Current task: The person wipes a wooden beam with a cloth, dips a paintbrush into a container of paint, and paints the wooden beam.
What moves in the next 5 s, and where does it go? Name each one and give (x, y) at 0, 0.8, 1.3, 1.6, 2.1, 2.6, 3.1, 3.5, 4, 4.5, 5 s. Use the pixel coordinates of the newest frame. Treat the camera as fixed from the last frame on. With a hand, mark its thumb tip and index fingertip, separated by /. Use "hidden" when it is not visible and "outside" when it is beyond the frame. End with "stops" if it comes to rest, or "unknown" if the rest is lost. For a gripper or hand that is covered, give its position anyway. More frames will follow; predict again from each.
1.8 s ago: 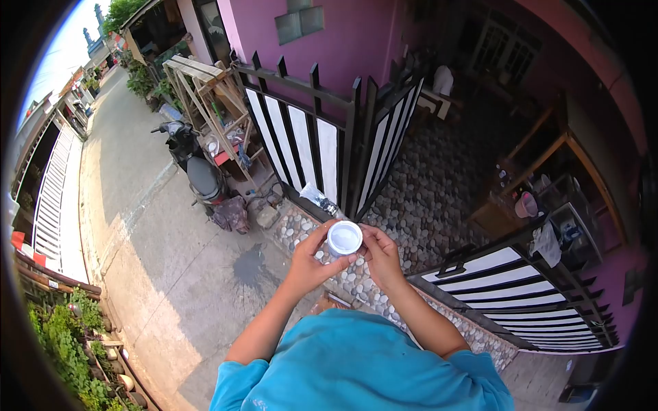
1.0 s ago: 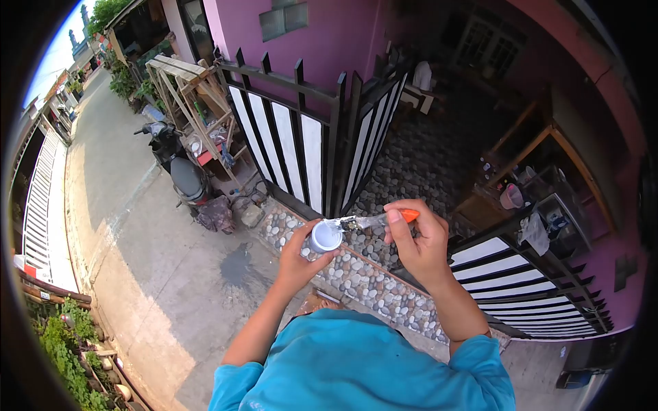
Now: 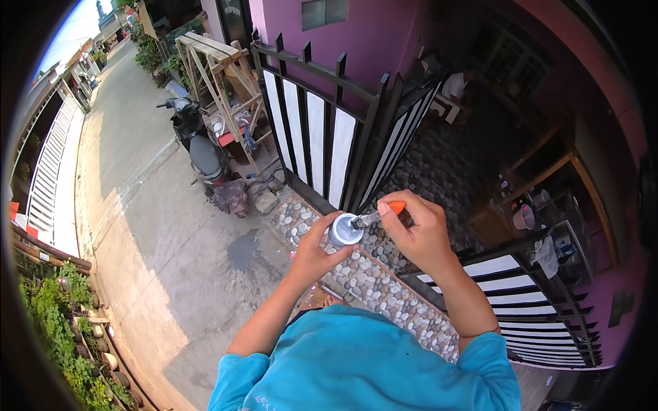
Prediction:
small white paint container: (345, 230) (319, 228) (311, 219) (308, 216) (309, 202) (304, 207) (261, 240) (247, 249) (249, 243) (234, 256) (238, 255)
paintbrush with orange-tipped handle: (374, 216) (345, 217) (345, 211) (349, 199) (353, 193) (413, 107) hidden hidden hidden hidden hidden
left hand: (356, 249)/(343, 215) (332, 245)/(313, 213) (325, 236)/(304, 206) (322, 232)/(301, 200) (325, 220)/(303, 188) (321, 223)/(299, 191) (279, 251)/(253, 226) (265, 257)/(240, 236) (265, 252)/(242, 233) (252, 263)/(231, 248) (256, 264)/(233, 248)
right hand: (383, 209)/(385, 206) (361, 211)/(359, 203) (361, 219)/(360, 207) (377, 184)/(368, 186) (388, 183)/(377, 188) (452, 122)/(443, 125) unknown

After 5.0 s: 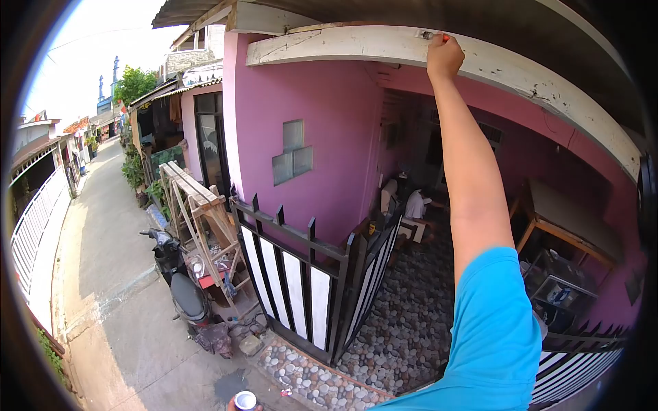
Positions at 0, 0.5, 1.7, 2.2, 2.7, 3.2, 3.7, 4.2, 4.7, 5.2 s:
small white paint container: (245, 402) (269, 387) (275, 384) (278, 387) (280, 384) (270, 394) (263, 397) (288, 371) (299, 377) (299, 378)
paintbrush with orange-tipped handle: (434, 36) (538, 67) (584, 96) (526, 61) (599, 108) (513, 66) (562, 90) (378, 299) (308, 369) (310, 368)
left hand: (262, 409)/(239, 396) (284, 397)/(265, 382) (289, 397)/(270, 382) (293, 401)/(272, 384) (290, 399)/(272, 383) (286, 407)/(267, 392) (279, 404)/(258, 388) (299, 382)/(277, 360) (312, 386)/(293, 367) (312, 387)/(292, 368)
right hand: (440, 33)/(440, 38) (547, 63)/(547, 70) (590, 92)/(590, 99) (531, 61)/(533, 63) (602, 104)/(603, 109) (517, 65)/(519, 67) (569, 86)/(570, 92) (412, 278)/(402, 278) (316, 364)/(315, 357) (316, 362)/(318, 358)

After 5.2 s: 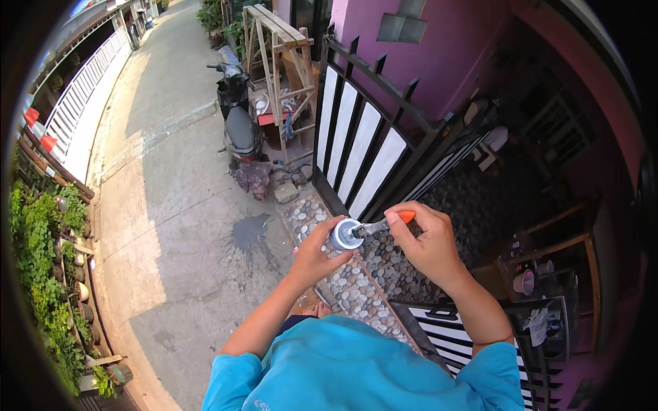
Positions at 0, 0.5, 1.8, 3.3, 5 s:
small white paint container: (347, 235) (343, 235) (338, 223) (304, 251) (295, 247)
paintbrush with orange-tipped handle: (379, 225) (387, 228) (479, 160) hidden hidden
left hand: (355, 253)/(345, 220) (353, 255)/(341, 218) (350, 240)/(338, 208) (316, 267)/(300, 240) (305, 265)/(289, 241)
right hand: (393, 219)/(394, 216) (428, 217)/(418, 219) (504, 188)/(497, 188) unknown

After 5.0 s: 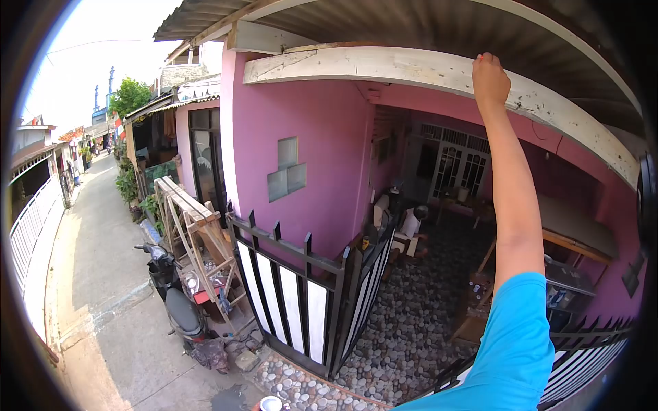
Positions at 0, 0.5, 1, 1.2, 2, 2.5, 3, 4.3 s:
small white paint container: (270, 405) (274, 400) (277, 395) (278, 393) (277, 401) (274, 406) (282, 406) outside
paintbrush with orange-tipped handle: (480, 59) (499, 68) (517, 78) (524, 82) (530, 99) (474, 89) (528, 102) (467, 95)

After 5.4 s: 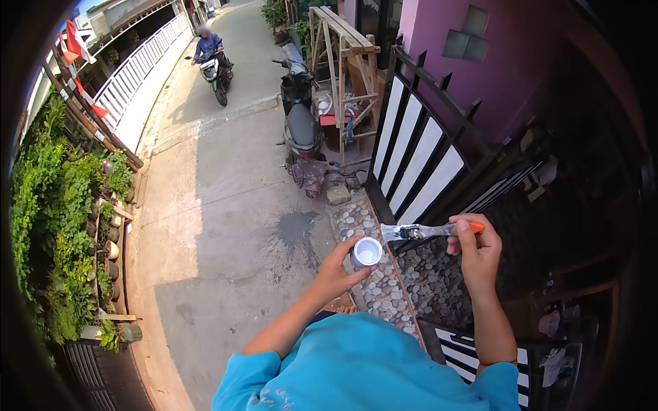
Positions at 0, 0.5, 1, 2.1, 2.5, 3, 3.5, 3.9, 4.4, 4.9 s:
small white paint container: (365, 254) (365, 249) (366, 248) (379, 245) (393, 239) (412, 231) (429, 224) (416, 227) (363, 231) (355, 234)
paintbrush with orange-tipped handle: (432, 230) (410, 234) (395, 236) (426, 245) (427, 246) (439, 238) (457, 231) (527, 201) hidden hidden
left hand: (371, 270)/(362, 237) (371, 268)/(361, 234) (370, 265)/(365, 233) (384, 264)/(380, 230) (398, 258)/(392, 224) (416, 250)/(412, 215) (434, 244)/(431, 209) (423, 246)/(419, 214) (366, 249)/(359, 220) (366, 249)/(356, 224)
right hand: (461, 221)/(453, 221) (435, 225)/(430, 224) (405, 231)/(407, 228) (458, 238)/(448, 240) (455, 250)/(446, 252) (461, 253)/(454, 255) (478, 251)/(469, 252) (538, 232)/(533, 231) unknown

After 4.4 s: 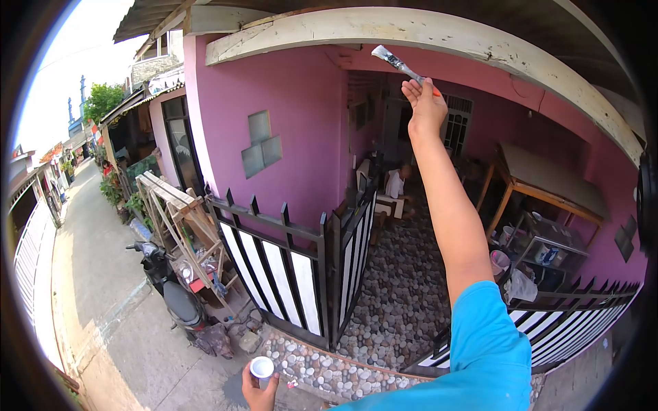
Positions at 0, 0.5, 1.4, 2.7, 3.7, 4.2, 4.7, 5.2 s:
small white paint container: (262, 370) (258, 376) (258, 377) (259, 378) (263, 374) (273, 363) (264, 373) (255, 384)
paintbrush with orange-tipped handle: (405, 69) (397, 31) (382, 29) (400, 27) (407, 37) (494, 59) (418, 39) (357, 27)
left hand: (274, 379)/(253, 365) (272, 381)/(253, 369) (272, 383)/(253, 371) (274, 383)/(254, 371) (275, 381)/(256, 368) (282, 373)/(266, 358) (277, 380)/(257, 366) (269, 389)/(250, 379)
right hand: (429, 80)/(421, 82) (408, 28)/(409, 34) (383, 31)/(390, 34) (405, 27)/(408, 28) (408, 42)/(413, 42) (495, 58)/(498, 58) (410, 45)/(415, 47) (359, 26)/(363, 25)

